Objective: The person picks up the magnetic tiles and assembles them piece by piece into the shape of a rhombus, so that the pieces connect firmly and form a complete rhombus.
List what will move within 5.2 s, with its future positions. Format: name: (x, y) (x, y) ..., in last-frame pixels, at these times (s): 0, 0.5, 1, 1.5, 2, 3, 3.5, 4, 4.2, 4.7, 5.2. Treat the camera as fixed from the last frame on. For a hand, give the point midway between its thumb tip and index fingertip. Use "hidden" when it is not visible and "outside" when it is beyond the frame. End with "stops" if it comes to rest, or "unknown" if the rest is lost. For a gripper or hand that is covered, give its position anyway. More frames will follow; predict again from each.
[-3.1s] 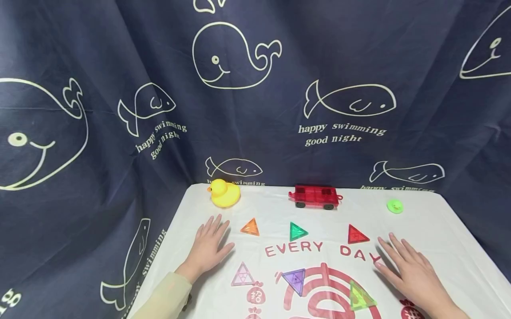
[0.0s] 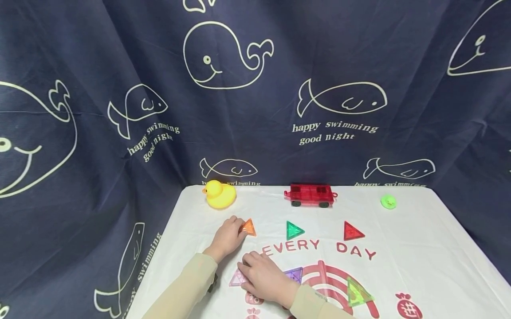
pink triangular magnetic tile: (237, 278) (240, 274) (243, 270) (245, 266) (246, 261) (249, 249) (250, 246) (251, 242) stops
left hand: (250, 230) (250, 230) (249, 229) (248, 231) (248, 235) (247, 238) stops
right hand: (244, 276) (247, 273) (250, 270) (252, 266) (253, 259) (254, 250) (255, 246) stops

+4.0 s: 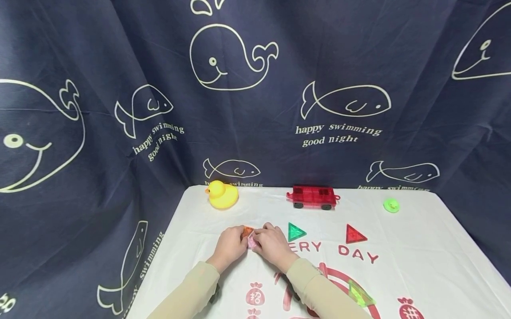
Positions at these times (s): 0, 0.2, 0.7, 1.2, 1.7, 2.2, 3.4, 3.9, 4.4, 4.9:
right hand: (257, 245) (257, 244) (258, 246) (258, 245) (258, 245) (259, 246) (259, 243) (274, 239) (320, 225) (353, 231)

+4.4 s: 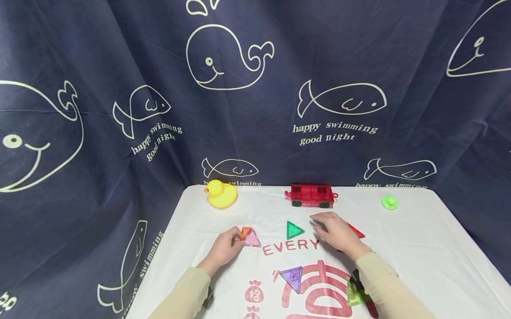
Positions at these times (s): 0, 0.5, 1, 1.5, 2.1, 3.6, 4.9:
red triangular magnetic tile: (357, 232) (357, 232) (351, 232) (351, 232) (353, 232) (352, 231) (281, 223)
right hand: (318, 223) (350, 228) (360, 235) (358, 234) (361, 235) (361, 239) (291, 231)

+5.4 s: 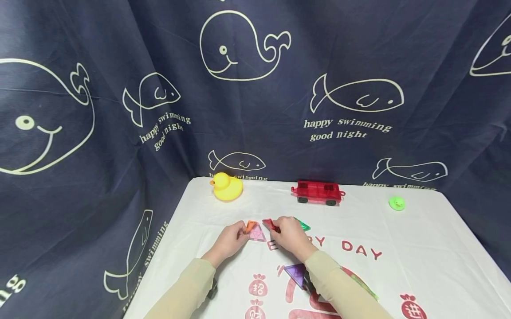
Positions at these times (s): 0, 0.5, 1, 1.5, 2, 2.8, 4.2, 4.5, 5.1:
red triangular magnetic tile: (269, 225) (264, 226) (264, 227) (263, 228) stops
left hand: (251, 237) (251, 237) (251, 237) (251, 237) (252, 238) (253, 238) (250, 233) (254, 238) (292, 267)
right hand: (277, 231) (271, 235) (269, 236) (268, 238) (267, 237) (268, 239) (274, 234) (290, 227) (299, 227)

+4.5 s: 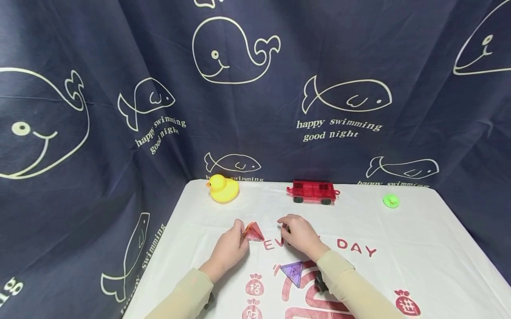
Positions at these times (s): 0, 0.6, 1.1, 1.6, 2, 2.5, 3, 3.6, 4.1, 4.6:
dark green triangular magnetic tile: (295, 225) (295, 225) (293, 227) (294, 227) (295, 226) (300, 229) (308, 234) (311, 236) (310, 238) (307, 240)
purple triangular magnetic tile: (293, 272) (293, 272) (293, 272) (295, 273) (294, 273) (293, 271) (287, 264) (281, 251) (282, 244) (285, 238)
left hand: (250, 237) (287, 266) (297, 273) (297, 273) (297, 273) (295, 271) (287, 266) (281, 259) (283, 254) (286, 249)
right hand: (285, 227) (294, 226) (292, 229) (293, 229) (293, 230) (300, 231) (307, 236) (313, 237) (313, 238) (309, 241)

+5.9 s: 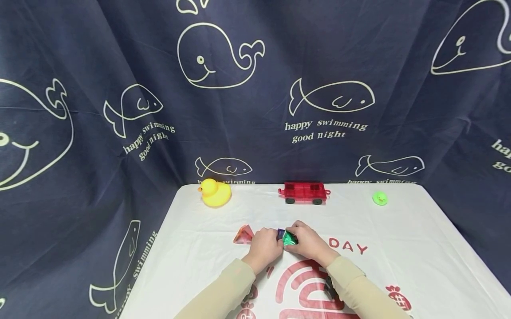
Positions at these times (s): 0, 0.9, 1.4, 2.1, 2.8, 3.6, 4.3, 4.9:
lime green triangular magnetic tile: (344, 288) (344, 288) (344, 288) (344, 288) (346, 284) (346, 283) (339, 267) (330, 257)
right hand: (290, 240) (290, 240) (292, 240) (325, 249) (347, 281) (346, 284) (342, 267) (341, 261)

